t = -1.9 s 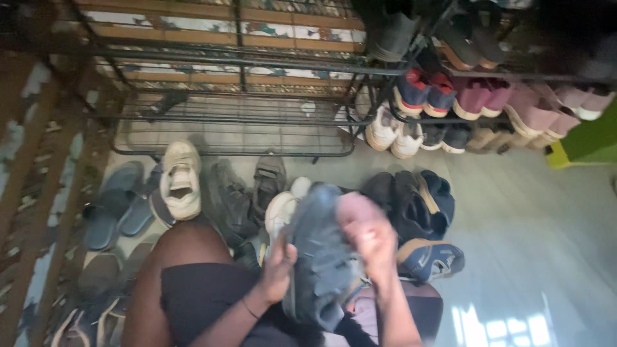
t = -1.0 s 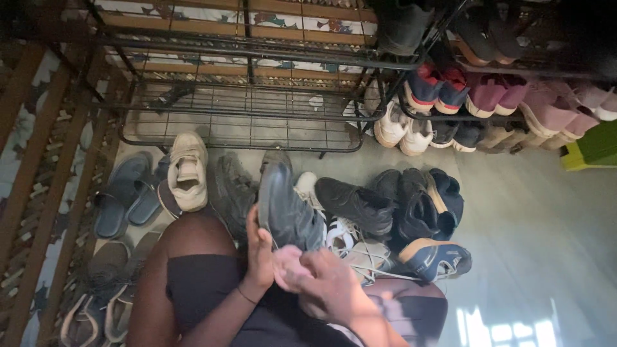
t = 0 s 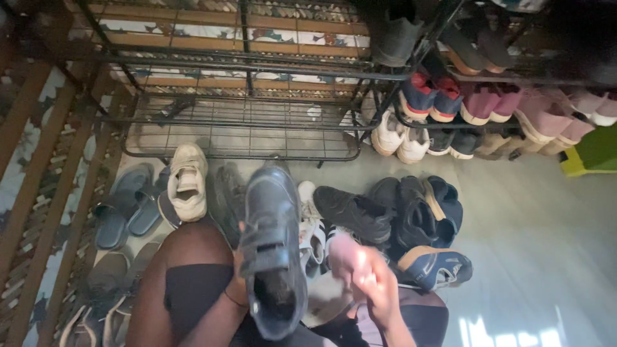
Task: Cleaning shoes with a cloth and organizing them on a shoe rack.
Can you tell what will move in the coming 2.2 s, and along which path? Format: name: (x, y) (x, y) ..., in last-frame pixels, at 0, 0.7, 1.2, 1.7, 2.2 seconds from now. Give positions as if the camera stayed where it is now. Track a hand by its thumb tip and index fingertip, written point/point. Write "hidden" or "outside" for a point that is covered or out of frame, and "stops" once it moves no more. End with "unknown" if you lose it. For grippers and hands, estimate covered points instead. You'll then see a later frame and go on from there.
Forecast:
black velcro-strap shoe: (273, 251) (270, 250) (312, 214) (336, 84) (359, 12)
plain pink cloth: (344, 254) (318, 294) (348, 260) (361, 240) (344, 253)
left hand: (241, 224)/(286, 226) (251, 230)/(267, 229) (333, 295)/(280, 219) (341, 136)/(304, 90) (368, 32)/(337, 9)
right hand: (360, 280)/(355, 257) (311, 333)/(319, 291) (312, 287)/(348, 244) (340, 262)/(358, 233) (331, 261)/(341, 243)

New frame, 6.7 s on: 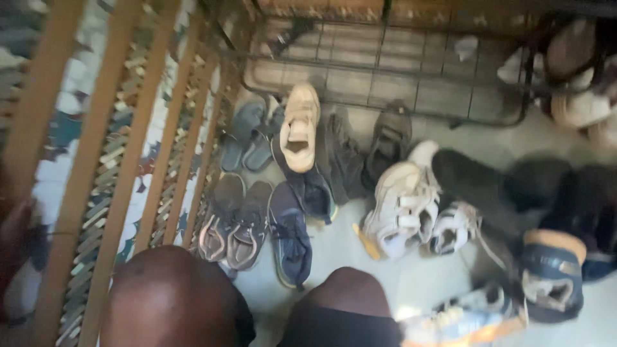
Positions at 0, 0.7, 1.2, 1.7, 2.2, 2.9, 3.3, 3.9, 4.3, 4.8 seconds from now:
plain pink cloth: hidden hidden (339, 230) (333, 243) stops
pink and white patterned cloth: hidden hidden (372, 248) (376, 167) (315, 211) (373, 218) (463, 233) (415, 243) (417, 245) (425, 226)
black velcro-strap shoe: (474, 191) (474, 191) (474, 191) (474, 191) (474, 191) (474, 191) (474, 191) (452, 203) (446, 201) (463, 187)
dusty grey velcro-strap shoe: (342, 156) (342, 156) (342, 156) (342, 156) (342, 156) (342, 156) (342, 156) (342, 156) (349, 153) (387, 182)

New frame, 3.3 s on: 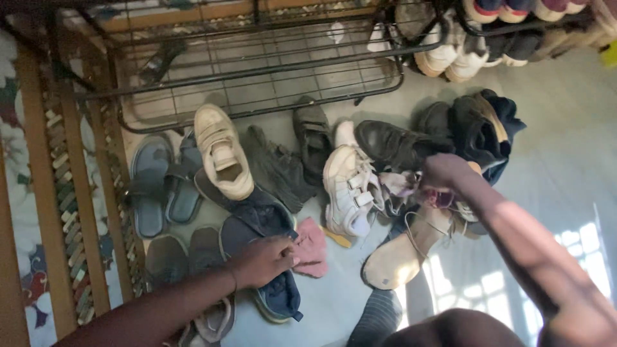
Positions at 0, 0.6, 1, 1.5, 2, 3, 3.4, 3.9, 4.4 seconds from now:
pink and white patterned cloth: (413, 188) (382, 214) (387, 215) (386, 195) (398, 183) (410, 200) (351, 242) (486, 174) (351, 210)
black velcro-strap shoe: (474, 132) (474, 132) (474, 132) (474, 132) (474, 132) (406, 132) (338, 166) (316, 166) (287, 175)
black velcro-strap shoe: (400, 146) (394, 165) (389, 165) (398, 145) (402, 155) stops
dusty grey velcro-strap shoe: (277, 168) (277, 168) (288, 155) (337, 168) (275, 158) stops
left hand: (293, 259)/(290, 251) (307, 203)/(313, 180) (301, 217)/(302, 204) (324, 235)/(318, 229) (290, 207)/(286, 191) (358, 182)/(349, 144) (314, 161)/(338, 144) (285, 144)/(324, 127) (266, 174)/(291, 162)
right hand: (424, 188)/(431, 179) (389, 227)/(390, 210) (395, 226)/(396, 211) (394, 211)/(399, 195) (408, 200)/(410, 175) (413, 213)/(430, 194) (372, 250)/(373, 237) (458, 227)/(491, 199) (357, 216)/(364, 209)

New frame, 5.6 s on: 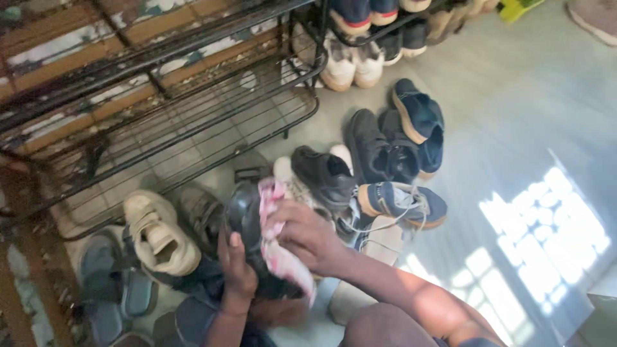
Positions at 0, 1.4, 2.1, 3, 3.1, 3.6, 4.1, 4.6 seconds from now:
pink and white patterned cloth: (280, 241) (215, 215) outside outside outside outside (50, 291) (124, 48)
black velcro-strap shoe: (255, 236) (238, 219) outside outside outside outside outside outside
left hand: (235, 237)/(243, 212) (215, 210)/(217, 192) outside outside outside outside outside (84, 129)/(94, 107)
right hand: (283, 229)/(279, 220) (244, 231)/(230, 217) outside outside outside (59, 276)/(34, 244) (77, 246)/(35, 151) (155, 41)/outside

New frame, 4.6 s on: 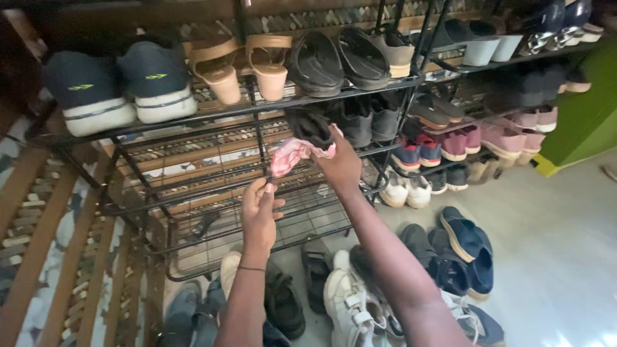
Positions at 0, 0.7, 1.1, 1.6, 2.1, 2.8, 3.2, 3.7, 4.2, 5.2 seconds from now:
pink and white patterned cloth: (294, 154) (295, 153) (304, 152) (386, 231) (368, 224) (330, 207) (252, 249) (263, 211) (280, 181) (240, 265)
black velcro-strap shoe: (310, 127) (304, 125) (303, 124) (295, 131) stops
black velcro-strap shoe: (380, 261) (380, 261) (380, 261) (380, 261) (369, 261) (269, 241) (266, 227) (267, 247) (256, 234) (229, 217)
left hand: (267, 188)/(266, 181) (273, 201)/(269, 195) (281, 204)/(276, 198) (310, 239)/(307, 237) (337, 255)/(332, 251) (246, 246)/(267, 236) (257, 253)/(261, 240) (236, 250)/(257, 237) (225, 240)/(253, 224) (204, 243)/(232, 219)
right hand: (309, 152)/(330, 125) (307, 152)/(326, 123) (320, 151)/(336, 122) (404, 227)/(398, 221) (384, 259)/(383, 257) (323, 214)/(316, 203) (269, 264)/(251, 247) (274, 236)/(270, 224) (287, 206)/(284, 188) (276, 262)/(266, 253)

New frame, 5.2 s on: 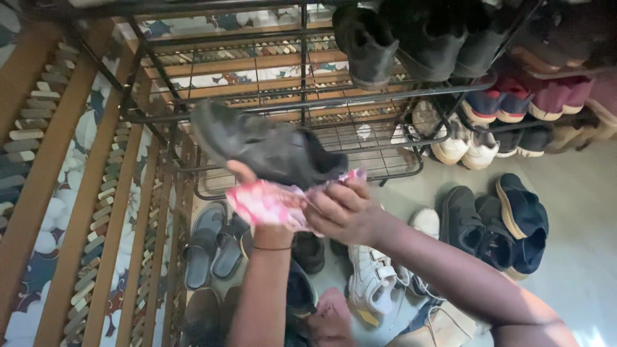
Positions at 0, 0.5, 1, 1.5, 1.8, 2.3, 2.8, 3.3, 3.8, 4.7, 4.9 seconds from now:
pink and white patterned cloth: (275, 204) (353, 120) (317, 135) (345, 183) (356, 135) (348, 118) (331, 170) (317, 193) (320, 198) (471, 175) (474, 203)
black velcro-strap shoe: (270, 147) (306, 193) (315, 207) (295, 159) (311, 80) (333, 44) (331, 44) (331, 44) (332, 70) stops
left hand: (236, 170)/(270, 147) (262, 182)/(298, 171) (274, 179)/(304, 166) (248, 143)/(256, 128) (334, 133)/(282, 85) (334, 82)/(309, 54) (347, 94)/(299, 35) (342, 93)/(312, 40) (338, 91)/(306, 33) (334, 235)/(328, 225) (341, 232)/(334, 224)
right hand: (316, 209)/(307, 199) (365, 144)/(362, 115) (349, 151)/(350, 131) (318, 232)/(325, 170) (334, 146)/(352, 106) (330, 121)/(339, 103) (322, 178)/(323, 161) (315, 207)/(312, 185) (317, 214)/(314, 193) (455, 182)/(469, 174) (447, 217)/(479, 204)

